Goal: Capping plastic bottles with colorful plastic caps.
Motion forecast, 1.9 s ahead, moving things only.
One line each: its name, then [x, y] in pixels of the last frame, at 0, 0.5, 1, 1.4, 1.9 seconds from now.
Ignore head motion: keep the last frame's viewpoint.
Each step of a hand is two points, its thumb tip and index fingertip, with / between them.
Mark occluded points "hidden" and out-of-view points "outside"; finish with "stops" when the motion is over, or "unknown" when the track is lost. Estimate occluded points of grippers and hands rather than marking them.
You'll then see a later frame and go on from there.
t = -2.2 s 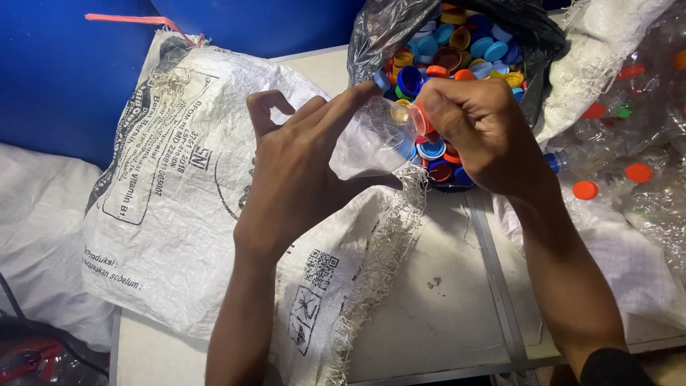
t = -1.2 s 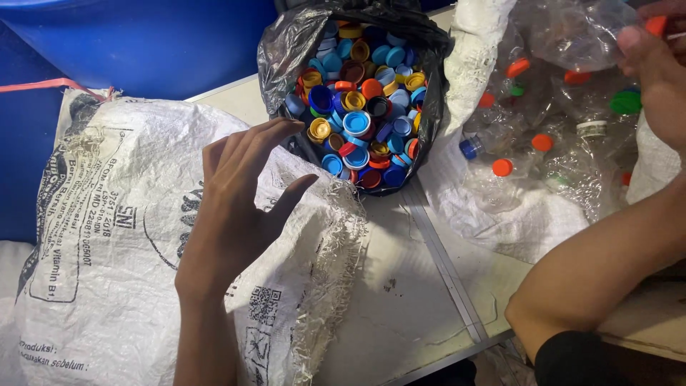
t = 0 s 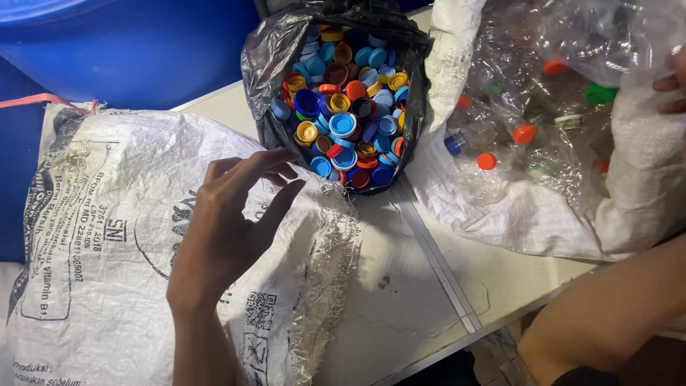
clear plastic bottle: [627, 41] [628, 100] [636, 36] [602, 16] hidden
red bottle cap: hidden [676, 130] [653, 72] [606, 27] hidden
right hand: [665, 71]/[679, 51] [640, 140]/[658, 129] [631, 92]/[647, 68] [594, 58]/[606, 30] [628, 16]/[631, 6]

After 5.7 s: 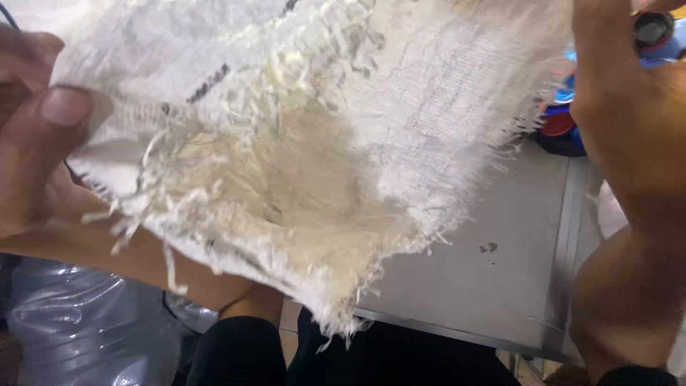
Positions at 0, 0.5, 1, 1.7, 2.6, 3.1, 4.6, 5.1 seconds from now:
white printed woven flour sack: [305, 139] [265, 128] [287, 127] [279, 120] stops
clear bottle with yellow neck ring: hidden [593, 11] outside [360, 102] [397, 115] [398, 116] [409, 122] [410, 120]
left hand: [85, 112]/[93, 77] [343, 150]/[349, 144] [338, 155]/[341, 150] [378, 90]/[375, 76] [427, 122]/[418, 103] [429, 124]/[418, 107] [435, 135]/[425, 111] [435, 132]/[424, 110]

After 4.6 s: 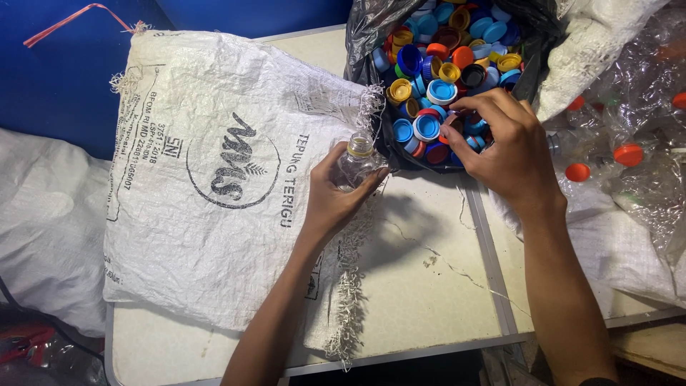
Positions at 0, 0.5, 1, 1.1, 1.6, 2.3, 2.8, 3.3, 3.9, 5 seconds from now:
clear bottle with yellow neck ring: [360, 166] [361, 164] [358, 165] [355, 165] [349, 168] [355, 176] [355, 176] [354, 179] [354, 177] [345, 176]
yellow bottle cap: [400, 90] [400, 90] [400, 90] [394, 92] [395, 105] [373, 149] [373, 153] [372, 156] [370, 152] [355, 153]
left hand: [386, 175]/[373, 154] [385, 173]/[372, 153] [382, 173]/[368, 156] [381, 173]/[368, 157] [378, 173]/[365, 157] [385, 182]/[366, 158] [386, 184]/[370, 159] [385, 186]/[368, 158] [385, 185]/[366, 159] [377, 188]/[359, 163]
right hand: [449, 130]/[457, 109] [447, 138]/[453, 109] [409, 112]/[412, 88] [395, 110]/[397, 90] [392, 115]/[397, 82] [382, 165]/[370, 131] [384, 172]/[363, 141] [391, 170]/[360, 141] [373, 157]/[383, 136] [361, 165]/[367, 144]

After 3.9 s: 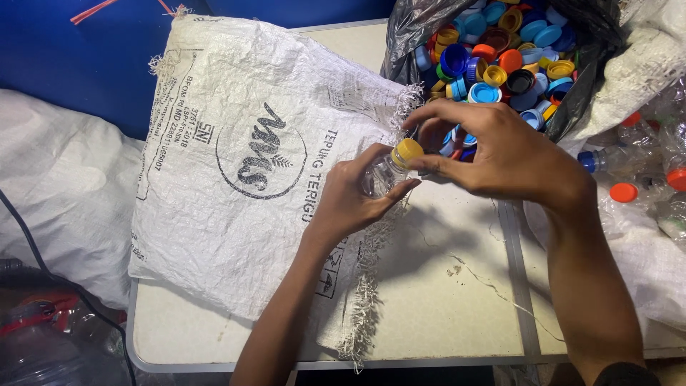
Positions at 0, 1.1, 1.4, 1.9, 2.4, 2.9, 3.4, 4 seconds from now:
clear bottle with yellow neck ring: [385, 175] [376, 174] [381, 195] [379, 186] [374, 214] [384, 206] [390, 200] [415, 190]
yellow bottle cap: [408, 151] [393, 151] [404, 169] [404, 175] [403, 182] [403, 188] [421, 184] [446, 179]
left hand: [417, 186]/[399, 158] [408, 188]/[391, 161] [404, 213]/[403, 197] [405, 191]/[380, 167] [397, 226]/[391, 231] [411, 225]/[398, 224] [421, 221]/[404, 208] [425, 208]/[397, 147]
right hand: [411, 157]/[424, 136] [399, 164]/[406, 143] [388, 173]/[423, 165] [391, 146]/[423, 170] [390, 173]/[418, 181] [394, 164]/[421, 179] [402, 160]/[435, 181] [423, 191]/[432, 167]

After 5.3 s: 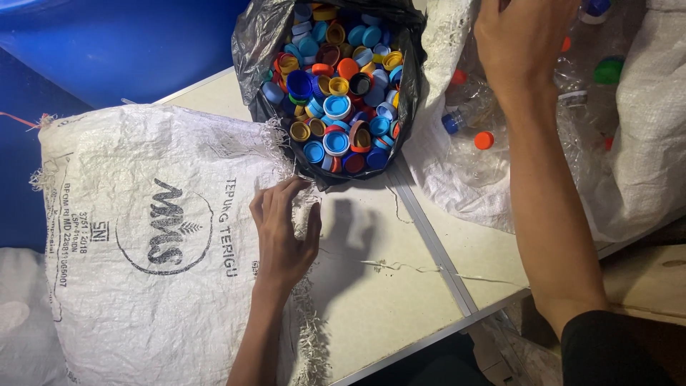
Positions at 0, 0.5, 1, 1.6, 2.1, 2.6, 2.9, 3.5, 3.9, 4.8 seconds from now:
small clear plastic bottle: hidden hidden hidden hidden [348, 177] [271, 205] [286, 211] [299, 225] [304, 219] [334, 165]
pale blue bottle cap: hidden hidden hidden hidden [293, 160] [308, 182] [321, 189] [337, 204] [346, 98] hidden
left hand: [317, 208]/[303, 180] [323, 211]/[316, 187] [321, 210]/[320, 188] [322, 209]/[323, 191] [304, 205]/[304, 175] [299, 206]/[262, 170] [312, 212]/[278, 175] [336, 229]/[289, 177] [331, 226]/[285, 175] [303, 252]/[284, 259]

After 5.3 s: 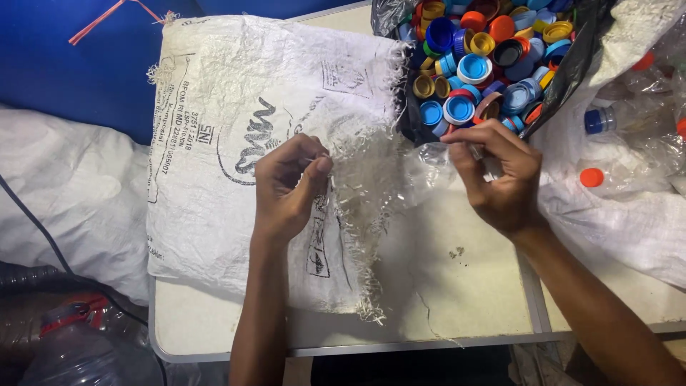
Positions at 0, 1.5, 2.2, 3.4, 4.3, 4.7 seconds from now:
white printed woven flour sack: [270, 163] [281, 154] stops
clear plastic bottle: hidden outside [380, 157] [406, 199] [384, 177] [420, 212]
red bottle cap: hidden outside [433, 179] [443, 195] hidden hidden
left hand: [335, 160]/[330, 173] [410, 185]/[407, 177] [399, 171]/[405, 137] [420, 211]/[427, 159] [351, 164]/[373, 135] [349, 154]/[365, 142]
right hand: [454, 147]/[449, 141] outside [428, 192]/[426, 161] [449, 195]/[451, 188] [396, 229]/[410, 156] [404, 207]/[406, 164]

